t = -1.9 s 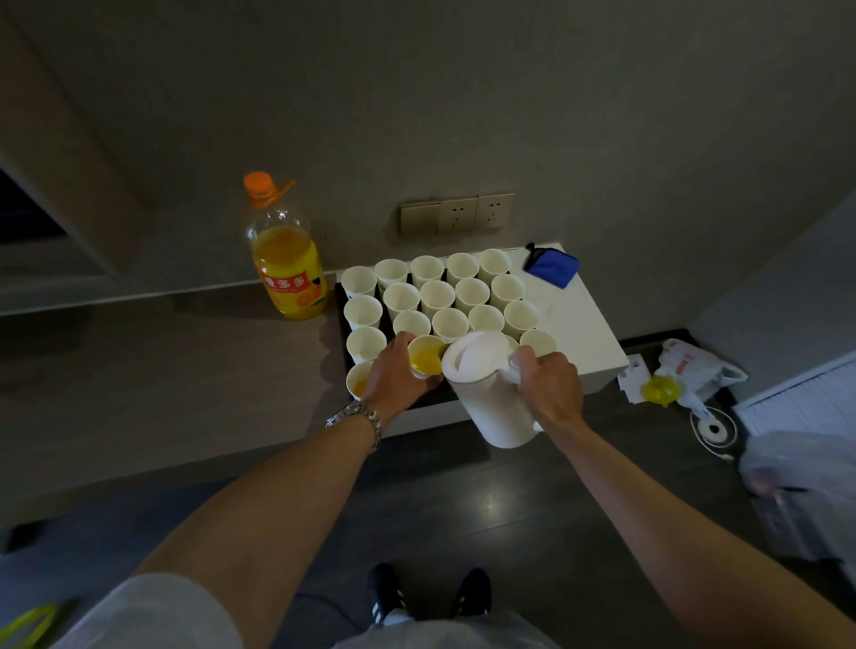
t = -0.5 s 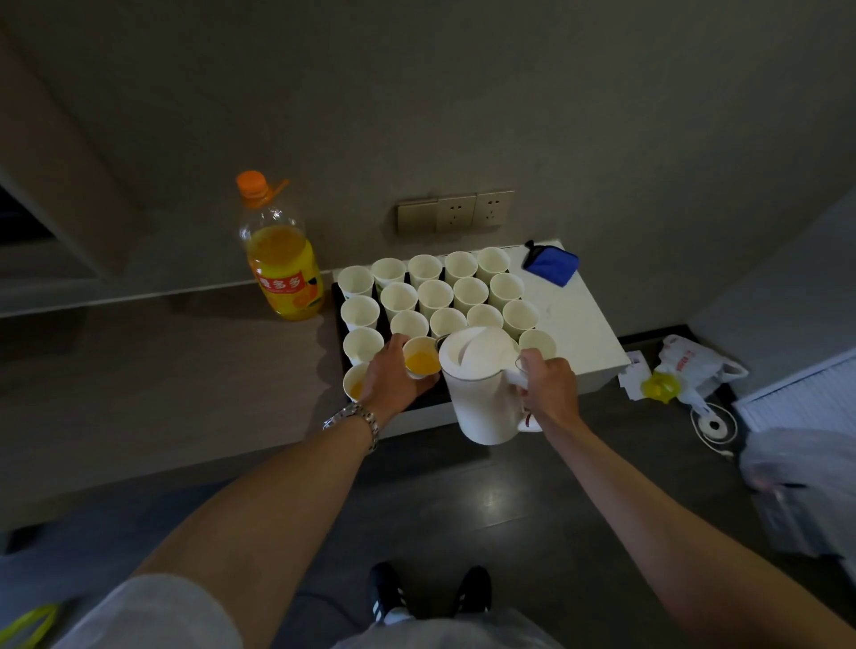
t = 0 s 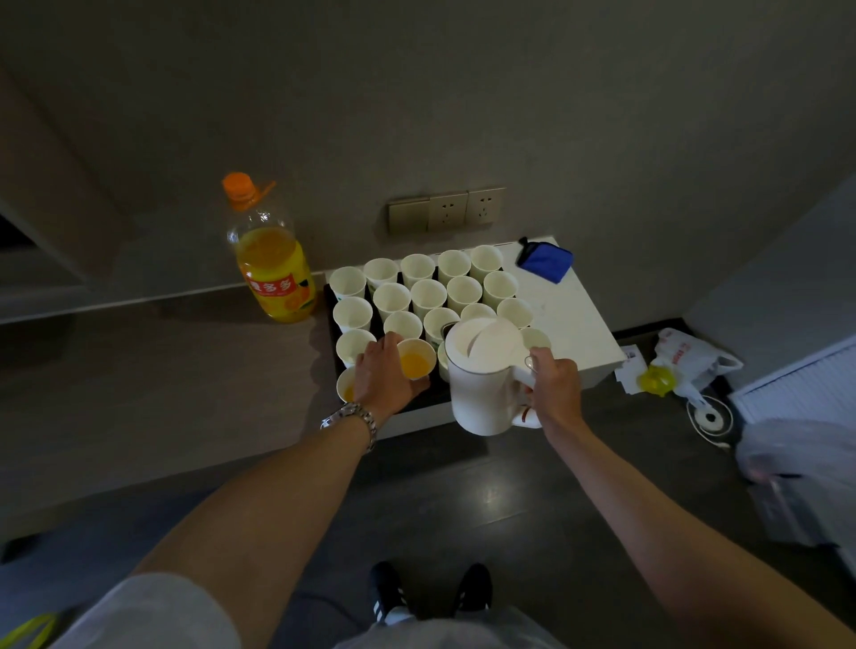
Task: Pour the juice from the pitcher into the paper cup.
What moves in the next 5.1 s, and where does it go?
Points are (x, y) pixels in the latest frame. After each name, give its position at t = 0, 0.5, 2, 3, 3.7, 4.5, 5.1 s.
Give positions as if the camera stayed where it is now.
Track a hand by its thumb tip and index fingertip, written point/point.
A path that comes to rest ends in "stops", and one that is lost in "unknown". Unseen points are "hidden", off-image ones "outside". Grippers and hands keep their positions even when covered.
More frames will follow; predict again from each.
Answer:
white lidded pitcher: (486, 376) (494, 373) (513, 378) (524, 383) (520, 382) (520, 380) (522, 373)
left hand: (430, 378)/(400, 341) (433, 381)/(400, 346) (449, 365)/(450, 348) (493, 402)/(503, 393) (490, 407)/(501, 397) (492, 404)/(502, 403) (487, 393)/(498, 386)
right hand: (531, 351)/(526, 367) (539, 353)/(530, 367) (556, 357)/(546, 373) (558, 342)/(552, 365) (546, 335)/(545, 358) (542, 332)/(542, 352) (555, 342)/(558, 340)

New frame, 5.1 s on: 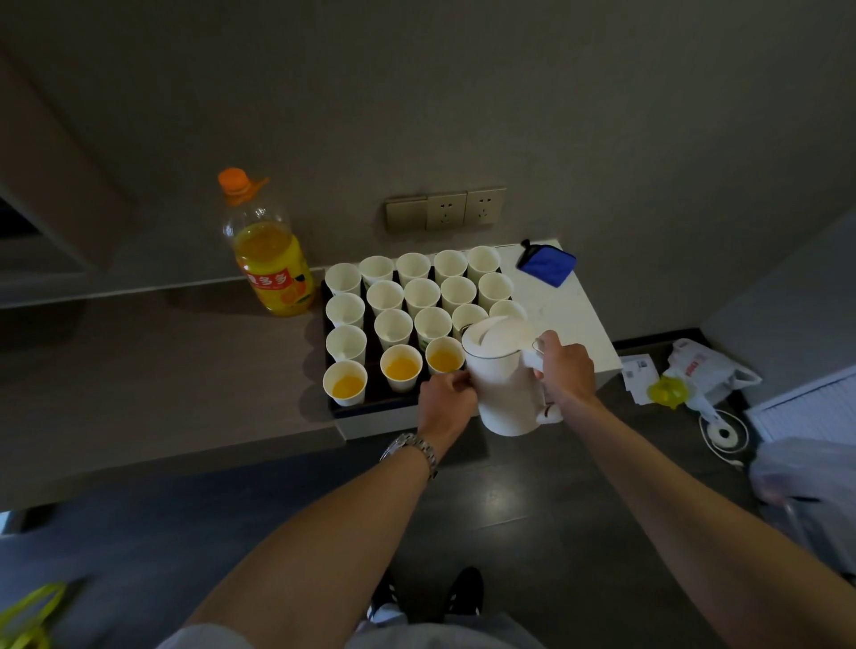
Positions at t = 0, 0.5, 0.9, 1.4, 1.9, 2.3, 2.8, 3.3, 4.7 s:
white lidded pitcher: (506, 376) (527, 369) (541, 376) (544, 388) (544, 391) (544, 391) (544, 391) (544, 389) (573, 377)
left hand: (469, 394)/(482, 388) (491, 383)/(494, 369) (507, 389)/(513, 378) (509, 403)/(520, 393) (513, 409)/(518, 408) (513, 409)/(517, 409) (513, 409)/(518, 410) (513, 408)/(517, 410) (538, 388)/(546, 381)
right hand: (540, 346)/(544, 344) (563, 359)/(572, 340) (574, 365)/(588, 348) (578, 345)/(573, 373) (573, 348)/(572, 367) (571, 346)/(570, 364) (569, 343)/(571, 365) (571, 342)/(573, 365) (619, 353)/(613, 364)

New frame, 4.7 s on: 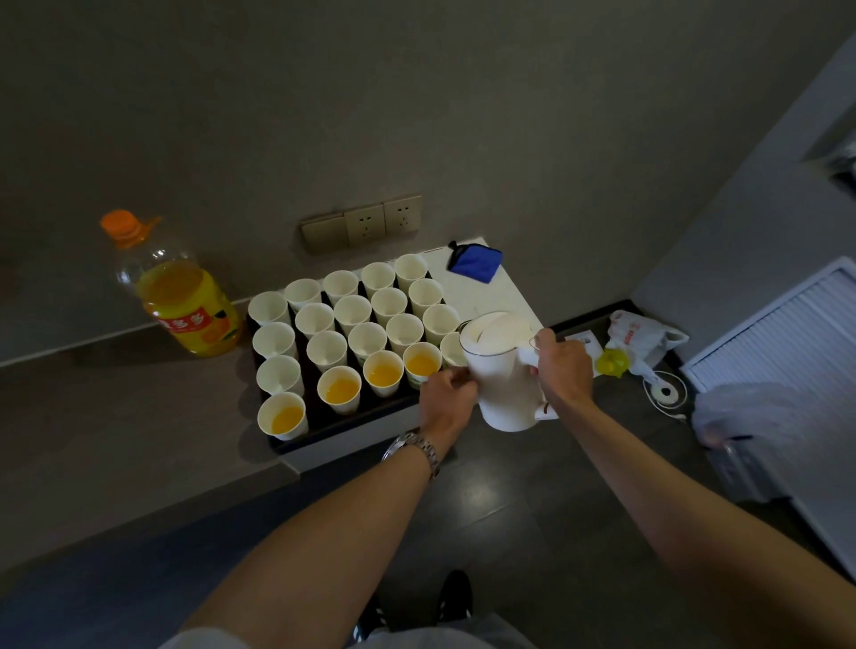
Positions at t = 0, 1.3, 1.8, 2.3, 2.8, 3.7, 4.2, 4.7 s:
white lidded pitcher: (504, 371) (512, 384) (511, 385) (513, 386) (514, 385) (517, 358) (514, 335) (508, 315)
left hand: (474, 387)/(482, 378) (487, 400)/(496, 404) (485, 401)/(494, 407) (484, 405)/(493, 409) (485, 404)/(493, 408) (494, 377)/(500, 376) (491, 358)/(496, 353) (489, 346)/(493, 337)
right hand: (542, 341)/(538, 352) (531, 330)/(534, 361) (530, 329)/(532, 359) (526, 333)/(534, 351) (526, 330)/(533, 356) (543, 303)/(543, 333) (538, 285)/(535, 313) (523, 262)/(524, 298)

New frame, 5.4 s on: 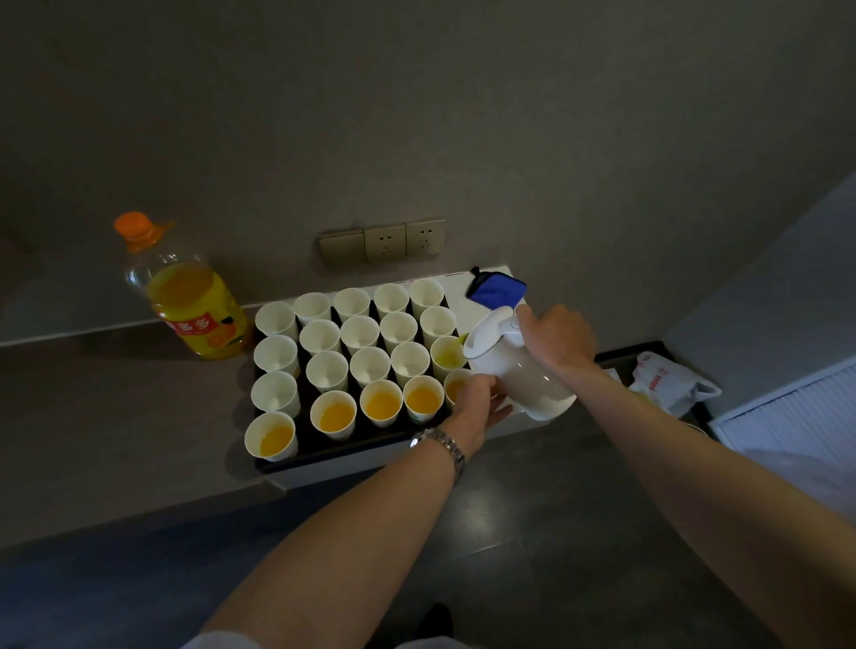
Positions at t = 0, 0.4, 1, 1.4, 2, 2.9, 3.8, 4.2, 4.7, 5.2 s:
white lidded pitcher: (518, 364) (516, 368) (513, 371) (513, 369) (510, 352) (483, 344) (481, 354) stops
left hand: (497, 388)/(501, 371) (497, 391)/(502, 375) (496, 390)/(501, 376) (495, 391)/(498, 377) (496, 381)/(496, 366) (474, 375)/(471, 363) (472, 379)/(473, 370) (475, 379)/(479, 370) stops
right hand: (525, 305)/(540, 336) (521, 308)/(537, 339) (518, 308)/(532, 342) (520, 308)/(535, 342) (527, 299)/(533, 333) (492, 288)/(505, 318) (481, 292)/(499, 324) stops

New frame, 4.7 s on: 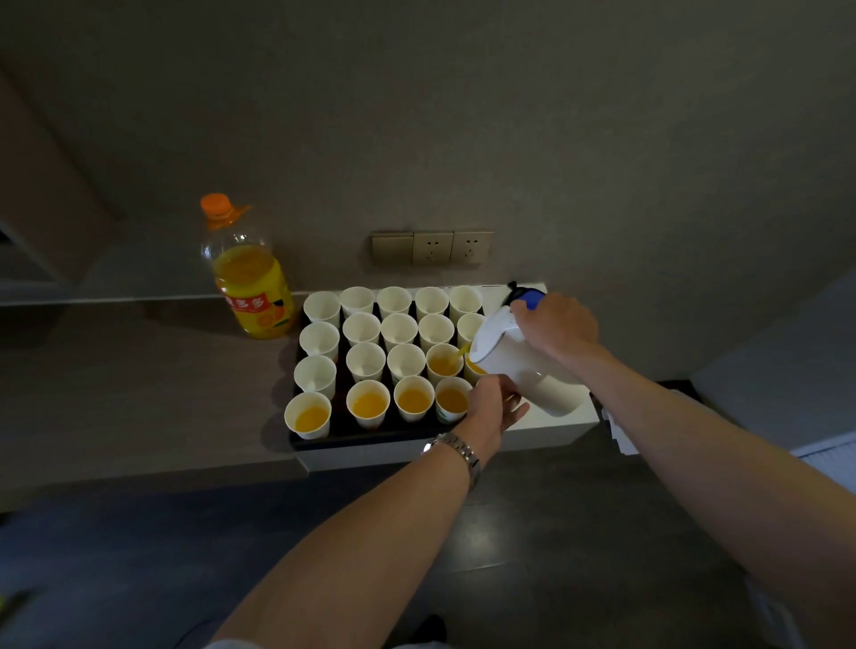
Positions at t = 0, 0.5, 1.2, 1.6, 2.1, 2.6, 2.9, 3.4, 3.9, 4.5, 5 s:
white lidded pitcher: (524, 361) (525, 361) (506, 339) (483, 336) (470, 346) (474, 353) (474, 355) (473, 356) (471, 356) (463, 349) (444, 335)
left hand: (514, 386)/(518, 380) (513, 385)/(518, 379) (484, 368)/(492, 358) (464, 367)/(472, 357) (457, 376)/(464, 367) (457, 378)/(467, 371) (461, 382)/(467, 377) (460, 376)/(469, 375) (462, 378)/(466, 379) (455, 377)/(457, 370) (428, 366)/(440, 358)
right hand: (527, 301)/(544, 332) (527, 301)/(545, 330) (522, 287)/(528, 317) (493, 281)/(502, 321) (478, 289)/(495, 319) (469, 292)/(491, 315) (467, 294)/(488, 319) (465, 294)/(486, 315) (460, 292)/(484, 313) (462, 290)/(482, 317) (457, 279)/(472, 312)

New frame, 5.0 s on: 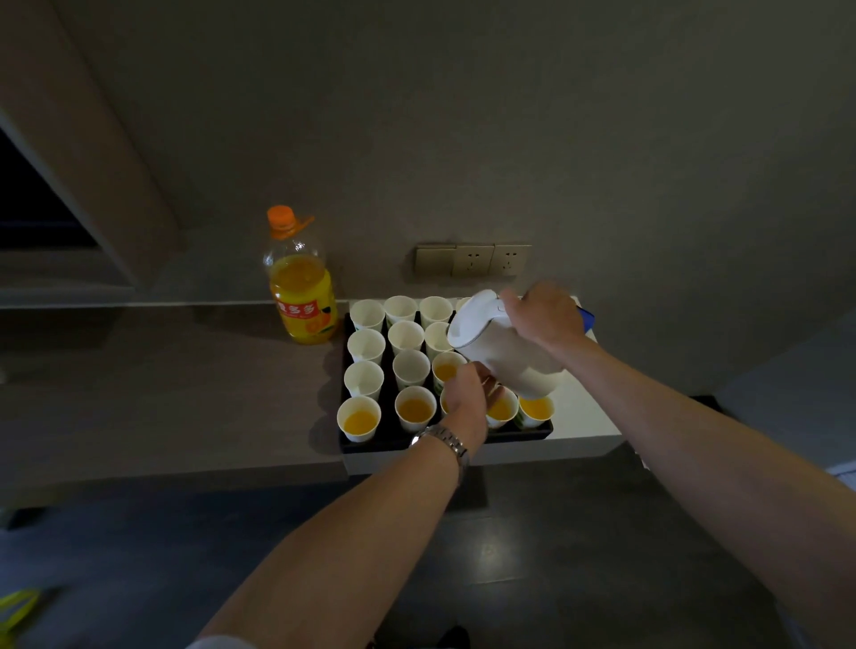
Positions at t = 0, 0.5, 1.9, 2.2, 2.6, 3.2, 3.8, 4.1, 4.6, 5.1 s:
white lidded pitcher: (500, 344) (473, 345) (471, 356) (471, 356) (469, 354) (460, 341) (429, 343) (418, 348) (415, 356) (414, 357)
left hand: (481, 373)/(493, 366) (458, 376)/(467, 367) (463, 390)/(466, 382) (461, 390)/(467, 380) (461, 388)/(465, 378) (451, 375)/(455, 363) (423, 370)/(426, 371) (412, 376)/(410, 382) (416, 388)/(415, 383) (415, 392)/(417, 378)
right hand: (513, 290)/(528, 322) (476, 289)/(493, 318) (448, 299)/(470, 318) (447, 299)/(470, 318) (451, 296)/(471, 316) (450, 288)/(468, 314) (417, 290)/(441, 315) (399, 299)/(425, 319) (384, 306)/(410, 319) (373, 309)/(400, 319)

